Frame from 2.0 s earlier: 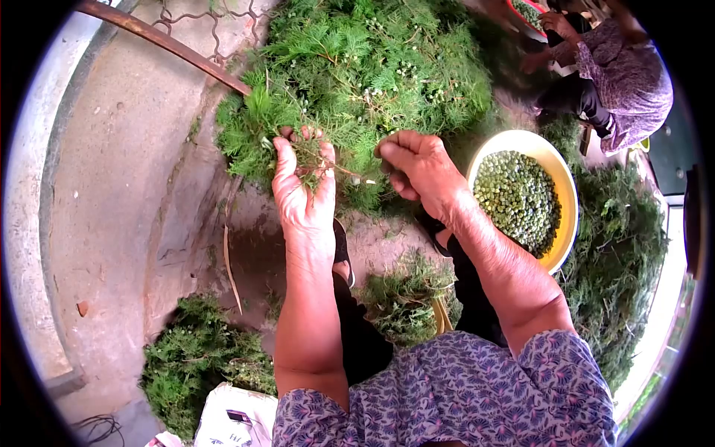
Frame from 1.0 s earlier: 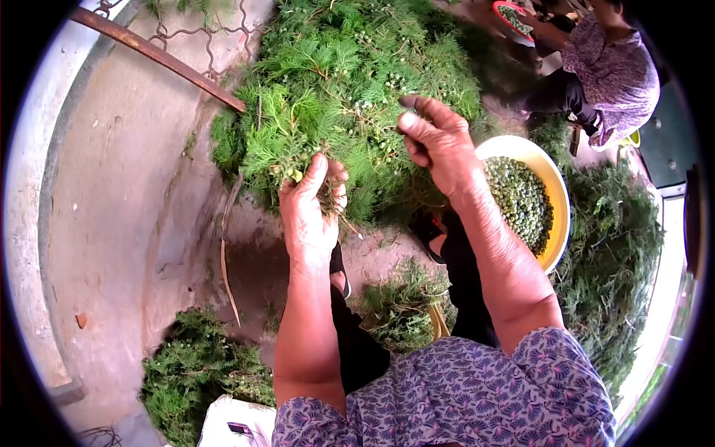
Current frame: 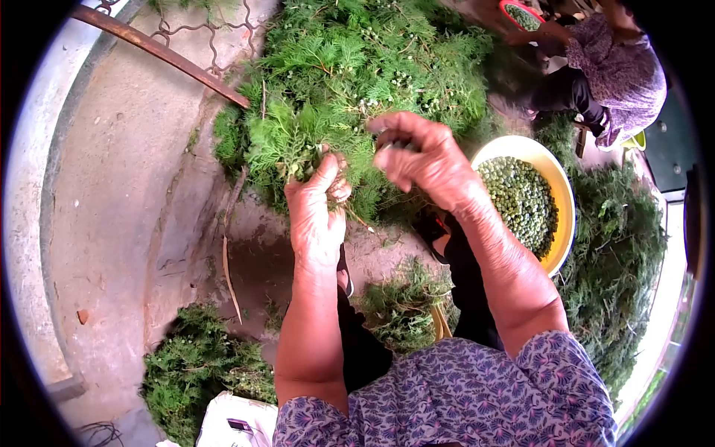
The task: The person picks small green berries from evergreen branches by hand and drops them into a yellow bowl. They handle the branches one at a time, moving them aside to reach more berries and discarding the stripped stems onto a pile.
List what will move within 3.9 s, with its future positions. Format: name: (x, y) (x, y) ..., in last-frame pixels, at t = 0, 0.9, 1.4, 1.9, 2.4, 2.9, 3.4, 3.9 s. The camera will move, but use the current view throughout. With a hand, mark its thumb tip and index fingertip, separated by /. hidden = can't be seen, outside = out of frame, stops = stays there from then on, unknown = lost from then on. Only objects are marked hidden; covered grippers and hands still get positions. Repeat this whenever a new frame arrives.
small evergreen sprig: (302, 151) (313, 148) (353, 145) (363, 136) (356, 142) (362, 143) (363, 140) (352, 136)
left hand: (325, 157)/(325, 149) (337, 163)/(338, 154) (373, 176)/(369, 169) (365, 169)/(358, 162) (365, 174)/(360, 168) (348, 166)/(356, 166) (344, 165)/(346, 161) (339, 163)/(339, 162)
right hand: (376, 158)/(373, 124) (392, 152)/(389, 137) (367, 157)/(370, 145) (425, 93)/(420, 104) (372, 164)/(373, 143) (374, 154)/(372, 154) (397, 140)/(399, 144) (361, 165)/(358, 138)

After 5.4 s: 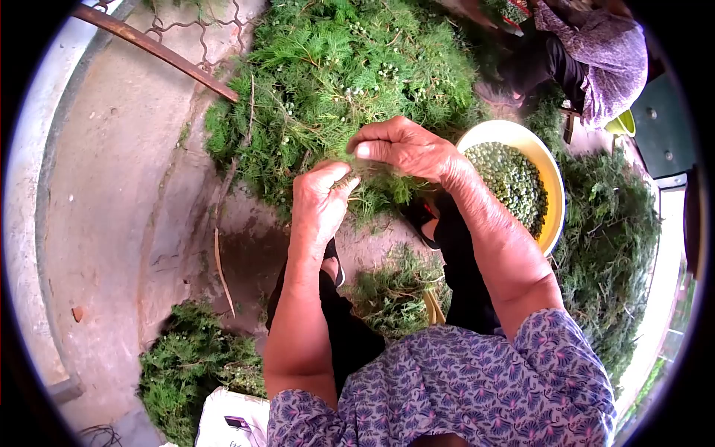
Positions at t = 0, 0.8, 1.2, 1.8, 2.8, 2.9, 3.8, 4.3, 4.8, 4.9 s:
small evergreen sprig: (363, 173) (420, 350) (448, 403) (448, 353) (447, 299) (445, 296) (457, 293) (441, 297) (449, 292) (458, 291)
handful of green berries: hidden hidden (477, 335) hidden (536, 233) (547, 221) hidden hidden hidden hidden
left hand: (356, 177)/(351, 168) (406, 339)/(393, 342) (439, 399)/(440, 388) (432, 346)/(432, 338) (428, 309)/(430, 296) (427, 308)/(432, 294) (437, 303)/(451, 294) (418, 323)/(432, 316) (422, 311)/(439, 309) (430, 310)/(446, 309)
right hand: (355, 155)/(352, 152) (411, 339)/(411, 318) (473, 320)/(464, 322) (463, 329)/(439, 321) (547, 218)/(536, 219) (556, 212)/(552, 204) (474, 327)/(467, 303) (498, 261)/(493, 249) (538, 214)/(536, 204) (511, 250)/(504, 234)

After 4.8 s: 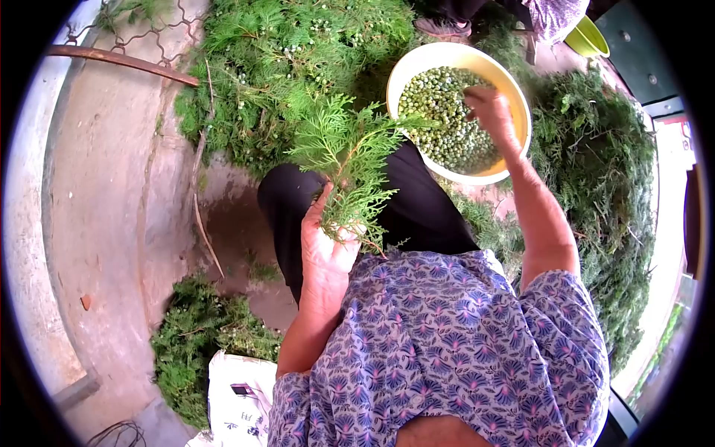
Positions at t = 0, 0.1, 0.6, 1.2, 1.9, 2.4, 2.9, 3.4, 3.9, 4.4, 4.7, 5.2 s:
small evergreen sprig: (346, 165) (358, 164) (354, 169) (303, 149) (304, 144) (334, 134) (366, 124) (339, 135) (479, 126) (556, 158) hidden hidden
left hand: (323, 189)/(340, 184) (332, 188)/(348, 184) (330, 188)/(340, 183) (295, 175)/(308, 166) (301, 167)/(312, 154) (335, 174)/(325, 153) (337, 179)/(316, 148) (342, 172)/(343, 164) (327, 172)/(330, 163) (228, 182)/(232, 173) (220, 153)/(228, 144) (238, 70)/(246, 66)
right hand: (466, 99)/(463, 91) (426, 127)/(415, 115) (421, 118)/(411, 104) (500, 83)/(504, 76) (355, 198)/(350, 178) (342, 164)/(336, 158) (367, 142)/(363, 145) (354, 172)/(345, 169) (483, 140)/(475, 143) (557, 189)/(559, 184) (498, 86)/(495, 70) (370, 121)/(372, 117)

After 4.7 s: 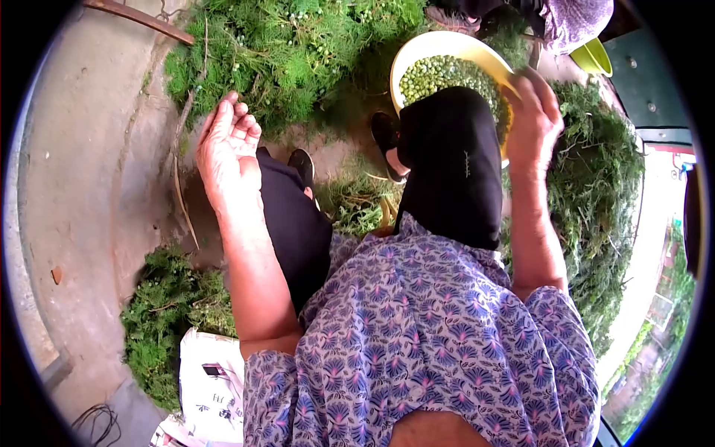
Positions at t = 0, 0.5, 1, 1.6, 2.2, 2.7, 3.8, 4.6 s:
forked evergreen branch: hidden hidden (367, 83) (263, 20) (200, 45) (216, 56) (228, 52) (227, 31)
left hand: (222, 103)/(232, 95) (250, 22)/(260, 19) (220, 20)/(230, 16) (247, 42)/(253, 40) (195, 14)/(217, 3) (237, 12)/(252, 17) (256, 6)/(273, 9) outside/(253, 4)
right hand: (528, 81)/(526, 67) (372, 96)/(375, 93) (370, 104)/(373, 100) (307, 32)/(312, 34) (267, 60)/(265, 53) outside outside outside

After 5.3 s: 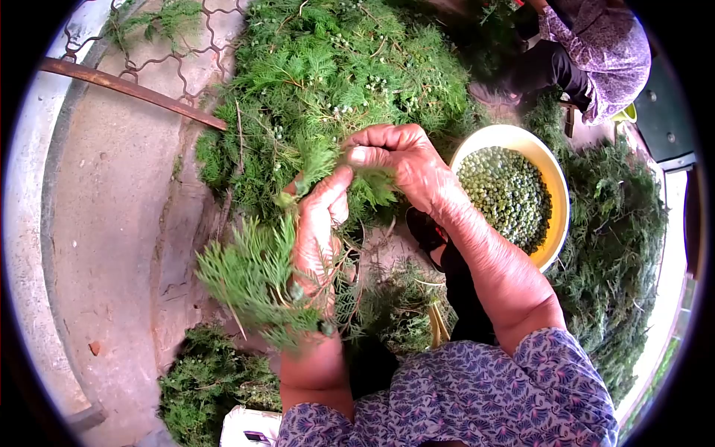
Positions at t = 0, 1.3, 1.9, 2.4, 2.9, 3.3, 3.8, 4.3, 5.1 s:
forked evergreen branch: (299, 251) (317, 265) (370, 245) (357, 224) (360, 232) (348, 214) (345, 186) (307, 209) (311, 150)
handful of green berries: hidden (399, 130) (376, 171) (360, 174) (440, 133) hidden hidden hidden hidden
left hand: (337, 168)/(343, 185) (326, 165)/(318, 164) (329, 176)/(321, 175) (326, 176)/(311, 172) (288, 168)/(290, 159) (263, 179)/(261, 173) (260, 185)/(264, 187) (251, 205)/(270, 184) (306, 172)/(288, 170)
right hand: (352, 158)/(346, 151) (375, 129)/(368, 125) (379, 136)/(371, 154) (332, 191)/(337, 178) (425, 139)/(420, 140) (528, 180)/(536, 165) (355, 254)/(365, 229) (328, 215)/(327, 180) (342, 200)/(349, 147)

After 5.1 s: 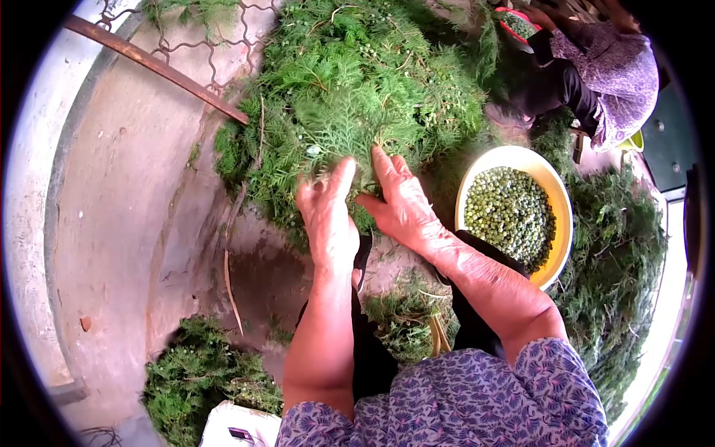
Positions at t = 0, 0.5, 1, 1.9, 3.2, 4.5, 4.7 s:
forked evergreen branch: (346, 145) (351, 156) (368, 162) (386, 194) (380, 183) (502, 173) (629, 238)
left hand: (340, 165)/(321, 162) (358, 174)/(361, 170) (332, 164)/(328, 156) (371, 177)/(372, 166) (368, 175)/(367, 175) (252, 185)/(256, 179) (246, 196)/(252, 187)
right hand: (367, 197)/(379, 148) (368, 174)/(370, 152) (464, 143)/(457, 141) (405, 168)/(399, 151) (407, 174)/(415, 163) (559, 223)/(551, 225) (636, 264)/(633, 259)

